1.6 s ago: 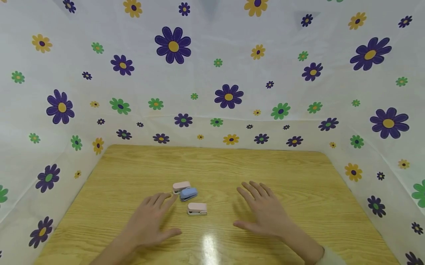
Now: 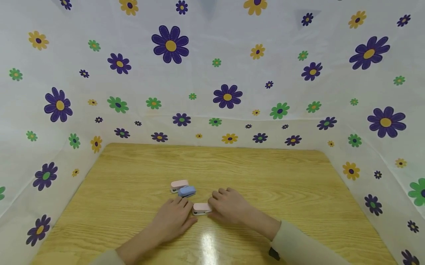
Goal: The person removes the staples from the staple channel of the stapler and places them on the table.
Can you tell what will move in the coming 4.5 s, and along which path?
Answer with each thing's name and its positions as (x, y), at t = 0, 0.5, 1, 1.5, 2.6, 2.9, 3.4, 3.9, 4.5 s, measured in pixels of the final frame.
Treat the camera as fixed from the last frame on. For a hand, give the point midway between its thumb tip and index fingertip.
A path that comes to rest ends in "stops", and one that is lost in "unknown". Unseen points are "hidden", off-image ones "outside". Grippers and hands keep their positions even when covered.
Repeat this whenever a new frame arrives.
pink mini stapler: (202, 208) (217, 210) (232, 207) (246, 200) (263, 192) stops
left hand: (196, 212) (209, 212) (223, 209) (238, 201) (255, 193) stops
right hand: (213, 208) (227, 211) (239, 207) (252, 200) (268, 192) (266, 191) (262, 191) (261, 191) (268, 189)

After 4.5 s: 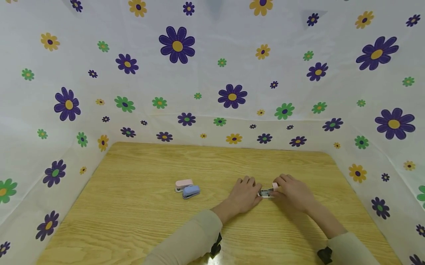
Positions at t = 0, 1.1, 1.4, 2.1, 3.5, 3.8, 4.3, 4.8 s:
right hand: (272, 189) (279, 189) (279, 189) (280, 184) (266, 191) (265, 192) (265, 192) (271, 194)

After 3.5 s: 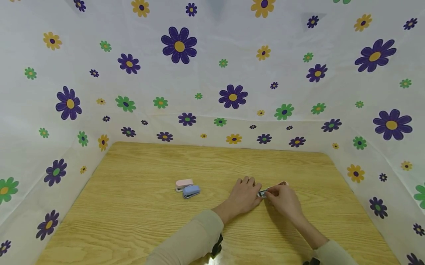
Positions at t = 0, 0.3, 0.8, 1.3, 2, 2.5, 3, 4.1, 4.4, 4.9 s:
pink mini stapler: (264, 193) (264, 193) (263, 194) (269, 192) (271, 191) stops
small strip of staples: hidden hidden hidden (270, 192) (269, 210) stops
left hand: (260, 192) (260, 192) (260, 192) (260, 192) (261, 192) (260, 192) (250, 198) (190, 191) (187, 191) (186, 191)
right hand: (266, 191) (265, 191) (265, 192) (271, 194) (273, 208) (272, 208) (268, 202) (218, 193) (206, 191) (199, 187)

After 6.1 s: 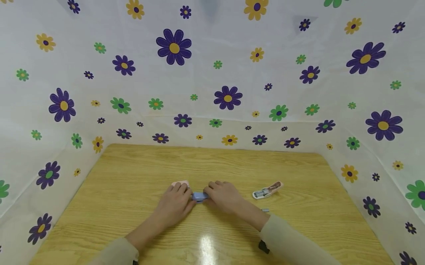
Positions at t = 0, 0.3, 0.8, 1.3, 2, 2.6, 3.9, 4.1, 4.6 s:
blue mini stapler: (199, 197) (207, 197) (222, 194) (228, 194) (226, 194) (225, 194) (226, 193) (229, 193) (229, 194)
left hand: (194, 197) (202, 197) (216, 194) (222, 192) stops
right hand: (206, 195) (214, 196) (227, 194) (233, 193) (229, 193) (228, 193) (230, 192) (233, 191) (236, 191)

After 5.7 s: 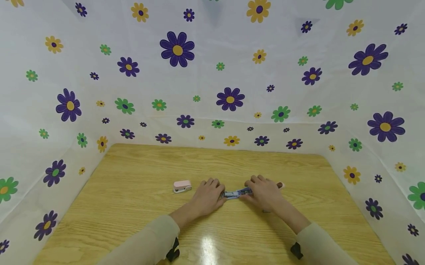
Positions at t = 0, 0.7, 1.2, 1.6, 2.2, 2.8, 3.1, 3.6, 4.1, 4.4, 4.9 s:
blue mini stapler: (235, 194) (234, 192) (233, 191) (228, 194) (227, 195) (227, 195) (233, 191) (235, 191) (234, 191) (234, 191) (240, 187)
small strip of staples: hidden hidden hidden hidden hidden hidden (233, 193) (236, 207) (236, 211) (236, 213) hidden
left hand: (225, 194) (226, 193) (225, 194) (225, 194) (225, 194) (225, 194) (225, 193) (225, 193) (225, 193) (224, 194) (204, 194)
right hand: (244, 190) (239, 194) (232, 193) (231, 191) (230, 192) (230, 192) (234, 193) (238, 204) (240, 211) (240, 210) (226, 199)

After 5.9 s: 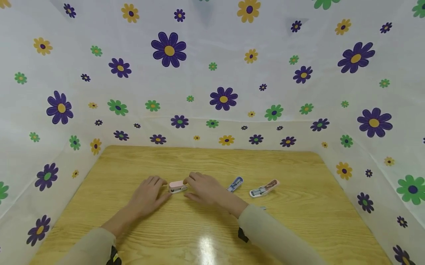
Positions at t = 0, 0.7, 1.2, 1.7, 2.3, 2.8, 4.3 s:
left hand: (172, 187) (176, 189) (178, 193) stops
right hand: (187, 187) (184, 184) (185, 189) (182, 189) (178, 191) (178, 191) (193, 183)

